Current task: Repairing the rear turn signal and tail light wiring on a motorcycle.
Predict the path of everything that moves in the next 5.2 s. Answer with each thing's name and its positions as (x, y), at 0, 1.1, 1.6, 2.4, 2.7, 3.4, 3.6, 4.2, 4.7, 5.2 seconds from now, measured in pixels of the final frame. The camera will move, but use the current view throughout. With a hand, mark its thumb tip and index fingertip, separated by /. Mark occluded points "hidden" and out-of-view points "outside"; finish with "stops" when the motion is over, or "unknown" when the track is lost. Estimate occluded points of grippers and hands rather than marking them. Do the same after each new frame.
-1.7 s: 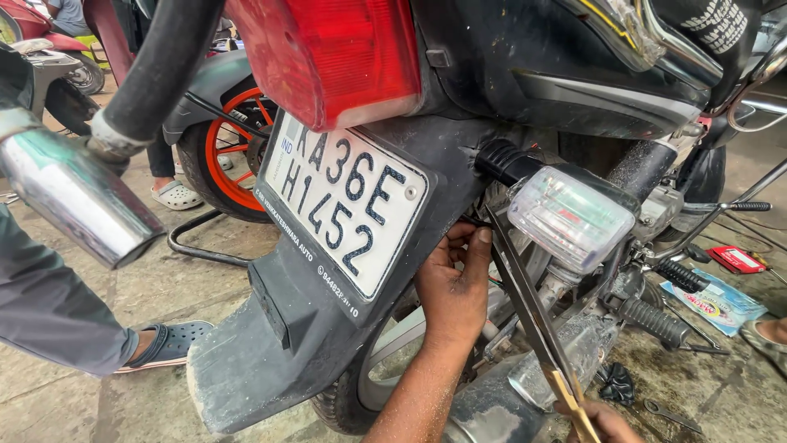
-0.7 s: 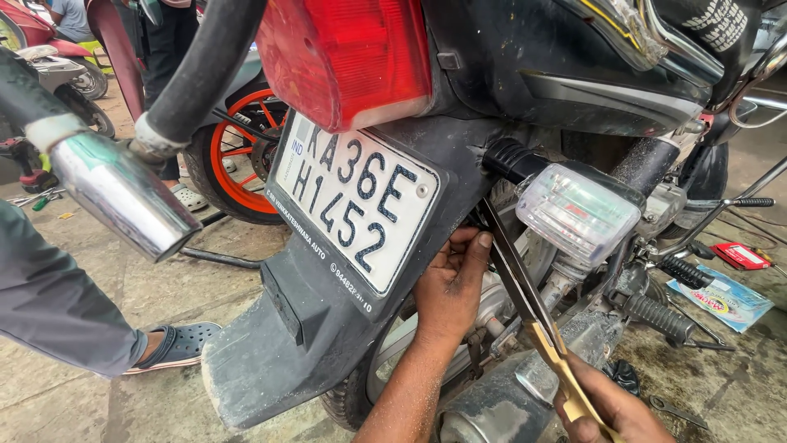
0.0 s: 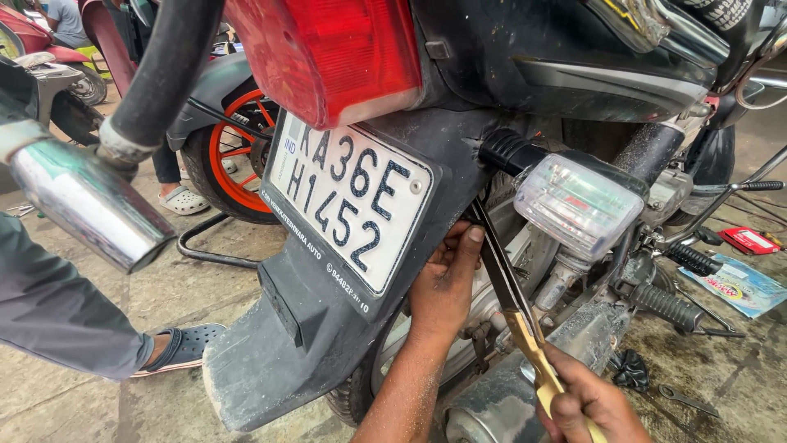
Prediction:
large brass-handled scissors: (524, 330) hidden hidden (538, 367) (538, 348) (522, 342) (521, 341) (533, 339) (583, 332) (571, 354)
thin orange wire: hidden (485, 225) (475, 230) (477, 228) (478, 230) (461, 236) (461, 238) (467, 239) (465, 237) (442, 239)
left hand: (478, 236)/(475, 230) (487, 233)/(485, 225) (485, 234)/(479, 233) (488, 240)/(487, 234) (491, 241)/(488, 235) (473, 243)/(474, 242) (474, 245)/(474, 242) (481, 248)/(480, 244) (477, 245)/(481, 239) (435, 256)/(454, 214)

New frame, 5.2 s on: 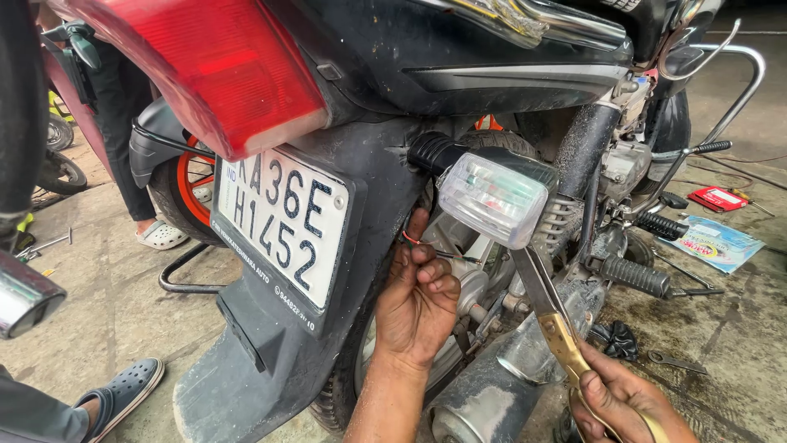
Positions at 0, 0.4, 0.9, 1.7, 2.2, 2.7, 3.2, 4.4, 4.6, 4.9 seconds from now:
large brass-handled scissors: (558, 335) (580, 346) (579, 343) (571, 351) (572, 351) (572, 354) (562, 367) (523, 381) (517, 384) (522, 368)
thin orange wire: (411, 239) (407, 248) (440, 231) (402, 245) (408, 238) (414, 231) (440, 231) hidden hidden hidden
left hand: (405, 256)/(420, 213) (409, 260)/(413, 233) (442, 242)/(447, 245) (399, 244)/(406, 242) (391, 235)/(404, 229) (394, 216)/(409, 223) (425, 230)/(444, 230) (463, 216)/(454, 214) (459, 217)/(450, 221) (451, 226)/(451, 226)
right hand: (586, 375)/(569, 345) (612, 375)/(609, 350) (603, 383)/(597, 355) (601, 388)/(597, 363) (603, 393)/(597, 365) (600, 401)/(591, 372) (599, 377)/(582, 370) unknown

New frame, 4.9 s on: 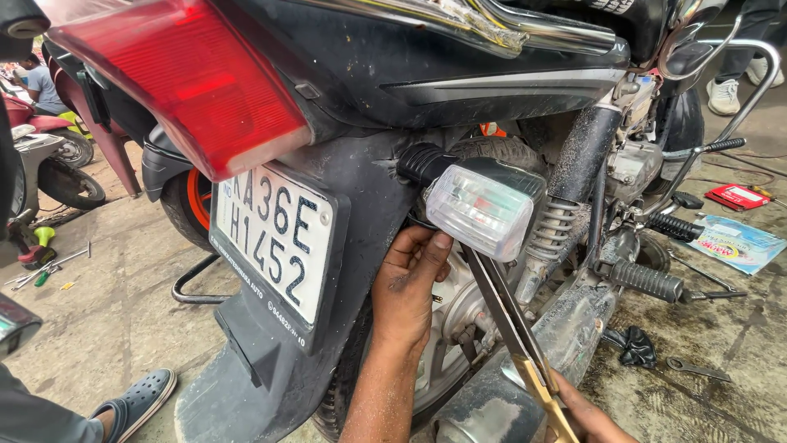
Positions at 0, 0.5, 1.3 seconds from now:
large brass-handled scissors: (532, 374) (529, 375) (515, 350)
black turn signal cable: (424, 224) (424, 231) (426, 240)
left hand: (445, 238)/(446, 237) (442, 244)/(439, 244) (438, 253)/(438, 248)
right hand: (566, 389)/(549, 376) (538, 406)/(529, 358) (504, 409)/(528, 334)

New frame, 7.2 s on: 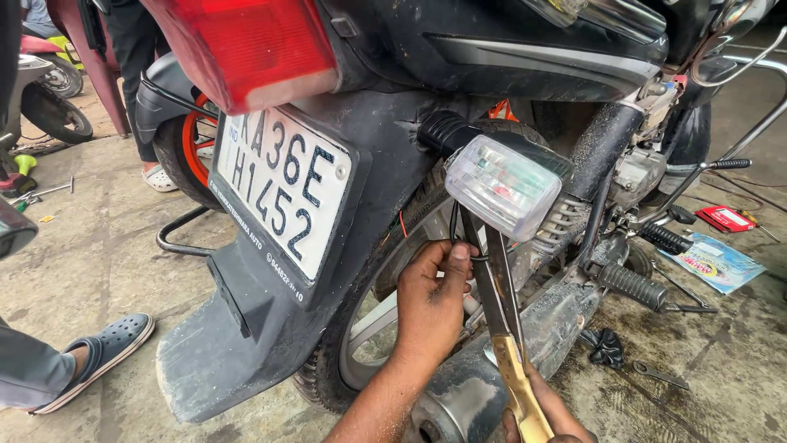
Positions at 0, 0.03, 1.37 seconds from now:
black turn signal cable: (455, 229) (457, 229) (474, 243)
left hand: (469, 252)/(476, 259) (471, 253)/(477, 259) (497, 271)/(494, 274)

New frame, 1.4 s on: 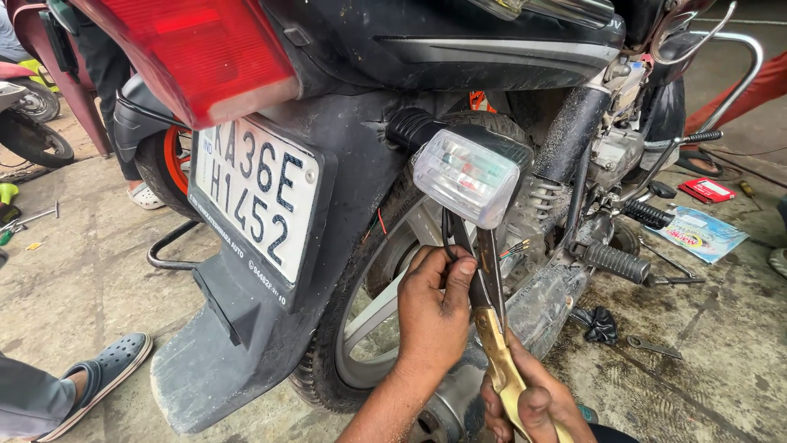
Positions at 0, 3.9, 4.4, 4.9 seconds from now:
large brass-handled scissors: (489, 329) hidden hidden (527, 382)
black turn signal cable: (446, 236) (433, 193) (422, 205) (422, 221)
left hand: (470, 262)/(469, 266) (407, 238)/(426, 248) (407, 251)/(425, 255) (426, 269)/(428, 266)

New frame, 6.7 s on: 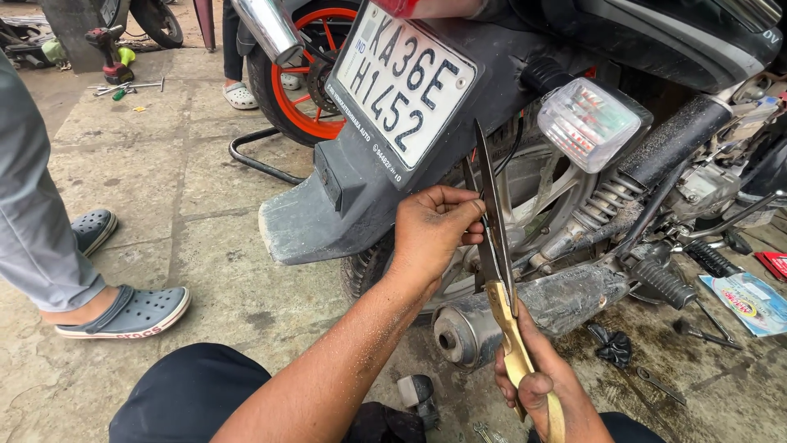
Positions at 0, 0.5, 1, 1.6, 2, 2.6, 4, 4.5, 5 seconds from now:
large brass-handled scissors: (499, 300) (504, 303) (512, 300) (513, 302) (514, 297) (518, 294) (591, 401) hidden hidden
black turn signal cable: (507, 160) (516, 165) (512, 194) (515, 192) (521, 187) (525, 182) (523, 176) (529, 185) (536, 184)
left hand: (479, 204)/(478, 201) (486, 207)/(496, 201) (502, 215)/(510, 211) (508, 220)/(515, 215) (513, 222)/(519, 215) (520, 226)/(525, 211) (514, 207)/(520, 195) (518, 221)/(529, 205) (530, 229)/(540, 198)
right hand: (538, 348)/(512, 310) (571, 367)/(511, 301) (581, 366)/(517, 300) (573, 356)/(517, 308) (575, 355)/(516, 300) (580, 350)/(516, 295) (631, 420)/(610, 399) unknown

